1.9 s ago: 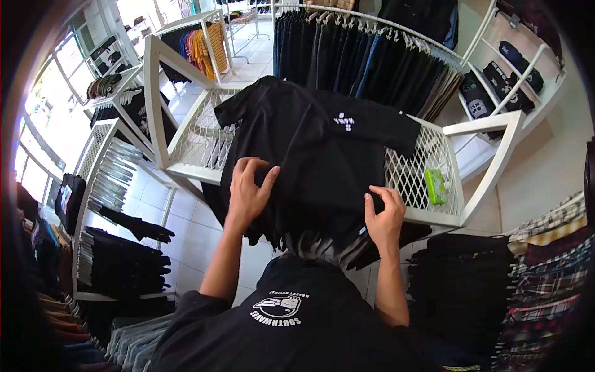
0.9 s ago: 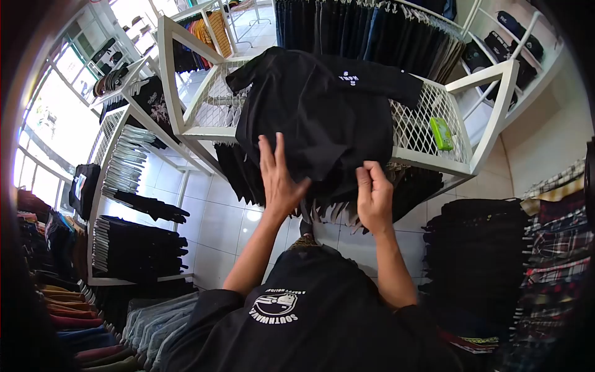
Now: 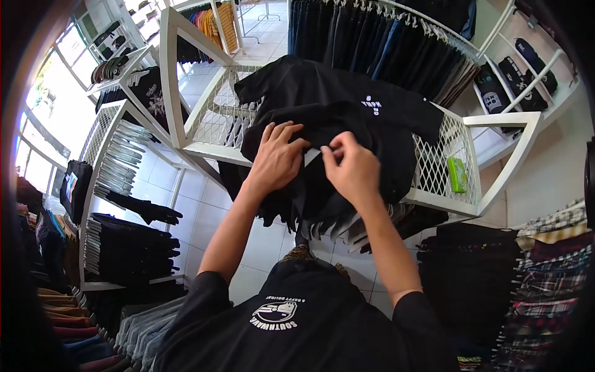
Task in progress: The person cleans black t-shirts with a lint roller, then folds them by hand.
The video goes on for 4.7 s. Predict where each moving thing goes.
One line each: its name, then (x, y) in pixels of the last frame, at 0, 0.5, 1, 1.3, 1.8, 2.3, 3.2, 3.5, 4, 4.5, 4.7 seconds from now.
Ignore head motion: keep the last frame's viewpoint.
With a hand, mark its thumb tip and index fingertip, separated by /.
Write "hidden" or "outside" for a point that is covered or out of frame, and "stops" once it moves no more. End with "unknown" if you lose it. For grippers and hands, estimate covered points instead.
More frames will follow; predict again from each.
white hanger with red label: (311, 155) (316, 185) (352, 174) (333, 182) (225, 220) (139, 229) (100, 207) (104, 205) (107, 206) hidden hidden
left hand: (298, 154)/(305, 144) (294, 149)/(294, 134) (293, 149)/(289, 132) (316, 201)/(319, 196) (212, 238)/(219, 235) (139, 236)/(141, 229) (106, 217)/(108, 212) (110, 217)/(111, 212) (139, 232)/(145, 227) (173, 201)/(181, 195) (217, 199)/(223, 189)
right hand: (325, 149)/(337, 147) (319, 166)/(331, 154) (360, 233)/(367, 227) (327, 257)/(334, 245) (323, 213)/(319, 199) (174, 229)/(175, 230) (107, 210)/(109, 208) (110, 210)/(114, 208) (141, 226)/(142, 220) (211, 195)/(211, 189) (289, 204)/(291, 196)

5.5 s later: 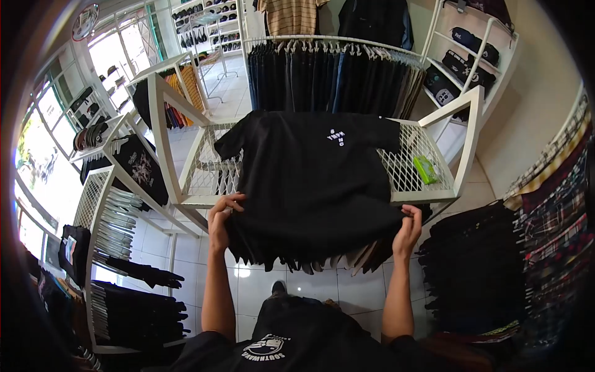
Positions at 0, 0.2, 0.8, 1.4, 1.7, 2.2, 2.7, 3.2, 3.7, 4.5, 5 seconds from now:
black t-shirt with small white chest logo: (314, 177) (311, 169) (314, 182) (307, 162) (298, 151) (247, 192) (167, 271) (182, 259) (190, 280) (164, 295) (177, 279)
left hand: (228, 206)/(239, 204) (249, 168)/(253, 171) (275, 111)/(266, 118) (260, 91)/(254, 95) (216, 86)/(210, 85) (72, 194)/(68, 185) (58, 300)/(58, 296) (115, 307)/(111, 299) (101, 250)/(96, 234) (122, 320)/(110, 302) (111, 259)/(122, 258)
right hand: (404, 215)/(403, 205) (394, 185)/(385, 179) (343, 112)/(349, 115) (351, 91)/(353, 95) (376, 72)/(379, 73) (386, 55)/(385, 51) (169, 145)/(181, 134) (175, 190)/(184, 179) (283, 309)/(277, 296) (122, 272)/(119, 266) (198, 306)/(196, 289)

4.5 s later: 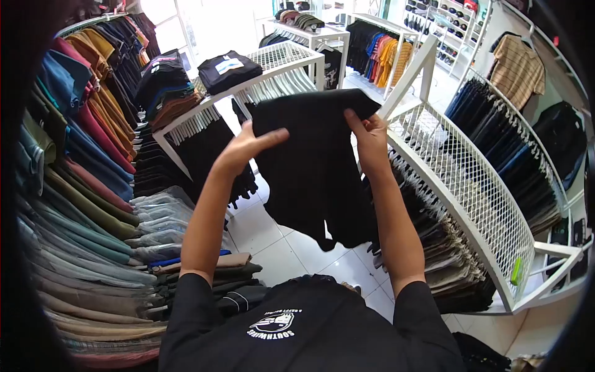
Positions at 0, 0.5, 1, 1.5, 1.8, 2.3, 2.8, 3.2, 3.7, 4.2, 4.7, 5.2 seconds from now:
black t-shirt with small white chest logo: (316, 163) (363, 164) (349, 144) (331, 164) (366, 176) (451, 224) (498, 209) (508, 157) (462, 192) (475, 185) (466, 195) (450, 184)
left hand: (287, 134)/(282, 116) (383, 97)/(379, 106) (366, 51)/(364, 59) (285, 40)/(287, 46) (299, 52)/(301, 60) (398, 79)/(397, 79) (441, 57)/(436, 53) (485, 36)/(476, 30) (466, 108)/(460, 107) (460, 93)/(458, 96) (427, 124)/(423, 125) (429, 131)/(427, 133)
right hand: (347, 112)/(344, 107) (354, 193)/(363, 183) (351, 203)/(354, 198) (421, 227)/(426, 228) (479, 238)/(481, 235) (527, 291)/(527, 285) (553, 275)/(553, 272) (574, 204)/(572, 206) (526, 204)/(524, 209) (531, 220)/(533, 221) (516, 246)/(518, 243) (452, 144)/(458, 145)

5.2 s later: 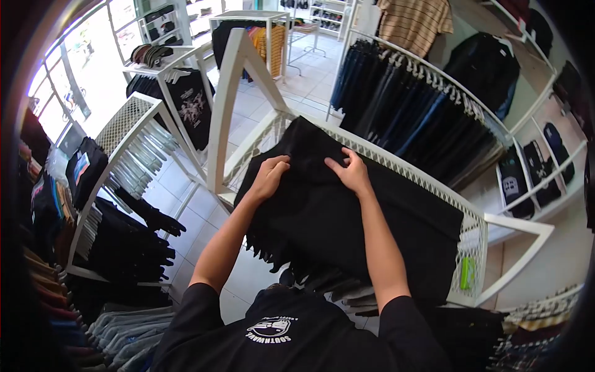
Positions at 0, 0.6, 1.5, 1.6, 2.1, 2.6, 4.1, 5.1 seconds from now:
black t-shirt with small white chest logo: (339, 219) (339, 206) (340, 207) (339, 207) (337, 205) (337, 210) (354, 235) (378, 201)
left hand: (286, 165)/(287, 164) (288, 118)/(287, 117) (302, 128)/(294, 116) (303, 148)/(293, 137) (295, 155)/(292, 131) (314, 158)/(306, 135) (253, 276)/(260, 258) (303, 121)/(315, 121)
right hand: (328, 161)/(341, 153) (337, 175)/(340, 172) (339, 183)/(340, 178) (340, 178)/(341, 174) (346, 165)/(354, 158) (326, 173)/(347, 155) (371, 288)/(383, 274) (473, 254)/(473, 250)

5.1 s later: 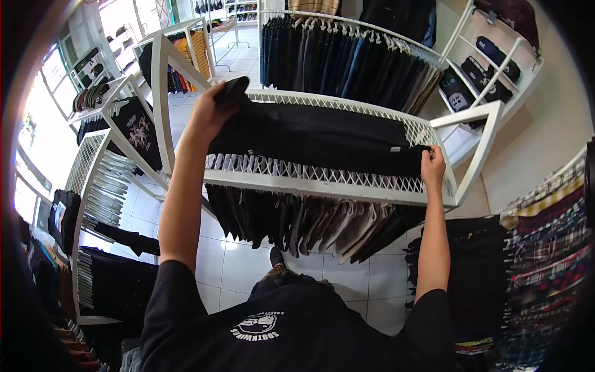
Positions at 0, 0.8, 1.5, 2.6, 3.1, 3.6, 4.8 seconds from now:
black t-shirt with small white chest logo: (316, 137) (286, 146) (285, 147) (302, 154) (302, 154) (302, 154) (280, 141)
left hand: (221, 83)/(232, 83) (212, 142)/(200, 135) (204, 143)/(193, 152) (241, 142)/(240, 124) (245, 142)/(242, 126) (368, 179)/(368, 161) (322, 126)/(322, 127)
right hand: (426, 151)/(426, 148) (238, 117)/(239, 109) (249, 114)/(261, 100) (266, 149)/(266, 133) (353, 161)/(371, 149) (392, 167)/(398, 158) (359, 75)/(352, 77)

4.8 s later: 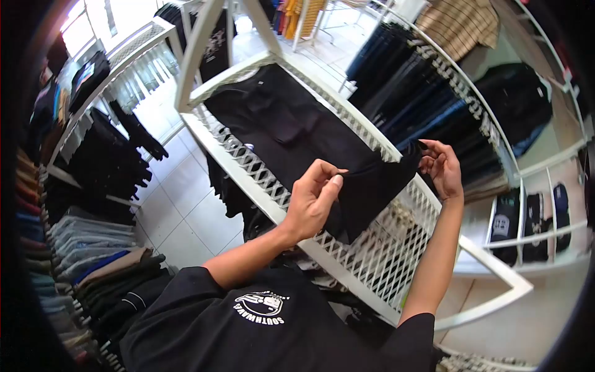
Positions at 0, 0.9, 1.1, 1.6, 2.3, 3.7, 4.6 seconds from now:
black t-shirt with small white chest logo: (311, 144) (302, 145) (302, 143) (308, 109) (350, 103) (303, 146) (284, 150)
left hand: (339, 178)/(340, 178) (211, 96)/(204, 93) (217, 98)/(208, 90) (215, 79)/(202, 61) (328, 30)/outside (251, 209)/(233, 187) (231, 166)/(231, 166)
right hand: (431, 146)/(422, 142) (278, 66)/(287, 65) (276, 65)/(285, 64) (329, 33)/(330, 30) (456, 80)/(456, 67) (372, 170)/(378, 160) (332, 181)/(340, 168)

